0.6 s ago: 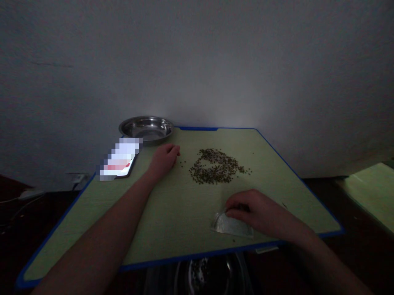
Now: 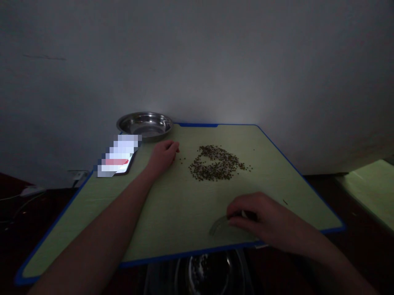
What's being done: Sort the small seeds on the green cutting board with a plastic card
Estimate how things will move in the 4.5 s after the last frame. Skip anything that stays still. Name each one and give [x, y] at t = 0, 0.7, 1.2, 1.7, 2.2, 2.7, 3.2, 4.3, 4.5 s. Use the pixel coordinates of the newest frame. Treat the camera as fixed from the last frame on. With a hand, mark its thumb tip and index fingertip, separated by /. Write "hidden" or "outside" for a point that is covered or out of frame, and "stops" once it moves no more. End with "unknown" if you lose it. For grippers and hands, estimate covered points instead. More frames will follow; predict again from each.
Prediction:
clear semicircular plastic card: [230, 229] [268, 152] [257, 152] [247, 173] [240, 190] [250, 210] [240, 196] [222, 185] [205, 183]
right hand: [228, 221]/[227, 224] [270, 144]/[271, 149] [258, 147]/[259, 151] [250, 169]/[253, 173] [240, 182]/[245, 186] [246, 199]/[250, 206] [238, 188]/[240, 194] [215, 175]/[216, 178] [204, 175]/[206, 177]

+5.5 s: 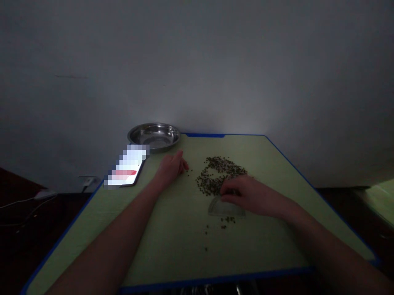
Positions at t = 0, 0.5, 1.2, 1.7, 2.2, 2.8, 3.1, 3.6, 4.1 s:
clear semicircular plastic card: [226, 207] [225, 235] [228, 258] [229, 261] [215, 245] [222, 262] [221, 226] [241, 204] [226, 179]
left hand: [182, 151]/[182, 171] [180, 159]/[181, 174] [181, 159]/[182, 175] [181, 159]/[181, 175] [182, 158]/[182, 175] [182, 158]/[183, 175] [183, 155]/[182, 175] [184, 151]/[179, 171] [181, 149]/[175, 167]
right hand: [223, 199]/[224, 202] [220, 224]/[220, 226] [221, 251]/[221, 248] [222, 255]/[222, 253] [210, 237]/[209, 239] [214, 256]/[215, 257] [221, 216]/[222, 219] [240, 195]/[237, 197] [226, 174]/[224, 176]

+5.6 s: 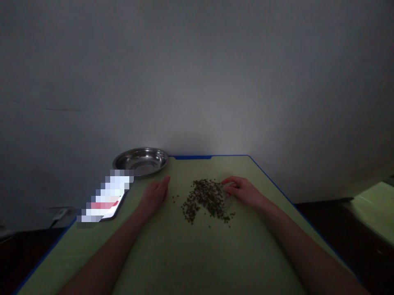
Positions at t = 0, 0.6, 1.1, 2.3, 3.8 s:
clear semicircular plastic card: [225, 196] [227, 195] [221, 201] [213, 248] [221, 233]
right hand: [224, 188]/[221, 185] [225, 185]/[223, 182] [219, 194]/[216, 190] [210, 235]/[205, 231] [219, 223]/[211, 219]

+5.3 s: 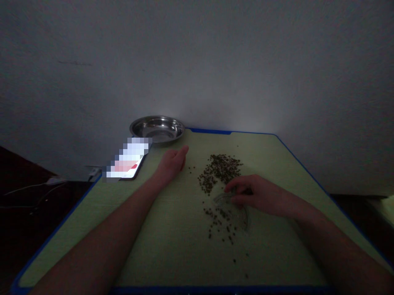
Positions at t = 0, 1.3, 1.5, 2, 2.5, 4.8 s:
clear semicircular plastic card: [233, 209] [290, 214] [280, 221] [274, 253] [264, 259] [250, 286]
right hand: [231, 201]/[225, 196] [285, 200]/[274, 194] [280, 210]/[270, 205] [265, 236]/[264, 243] [257, 242]/[256, 247] outside

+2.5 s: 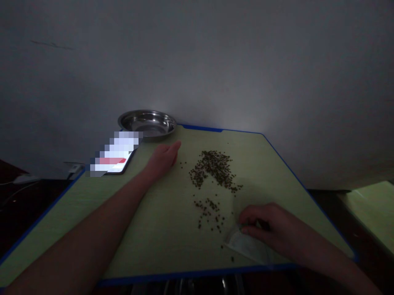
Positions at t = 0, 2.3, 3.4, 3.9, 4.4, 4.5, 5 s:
clear semicircular plastic card: [248, 245] [234, 267] [215, 218] [223, 189] [220, 204] [216, 208] [216, 214]
right hand: [242, 230]/[241, 235] [249, 290]/outside [214, 208]/[208, 207] [223, 181]/[220, 181] [217, 190]/[214, 192] [214, 195]/[211, 196] [212, 200]/[209, 202]

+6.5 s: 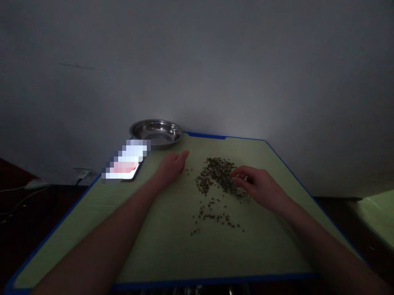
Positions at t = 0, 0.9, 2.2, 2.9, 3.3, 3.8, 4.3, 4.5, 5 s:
clear semicircular plastic card: [236, 188] [189, 199] [230, 204] [273, 219] [256, 231] [253, 228] [250, 230] [251, 233] [242, 240]
pile of small dark seeds: [218, 176] [220, 164] [217, 173] [219, 176] stops
right hand: [235, 177]/[232, 177] [198, 194]/[186, 201] [229, 196]/[225, 198] [267, 206]/[268, 206] [255, 222]/[252, 218] [253, 216]/[250, 213] [247, 219]/[244, 217] [245, 220]/[241, 221] [235, 230]/[229, 229]

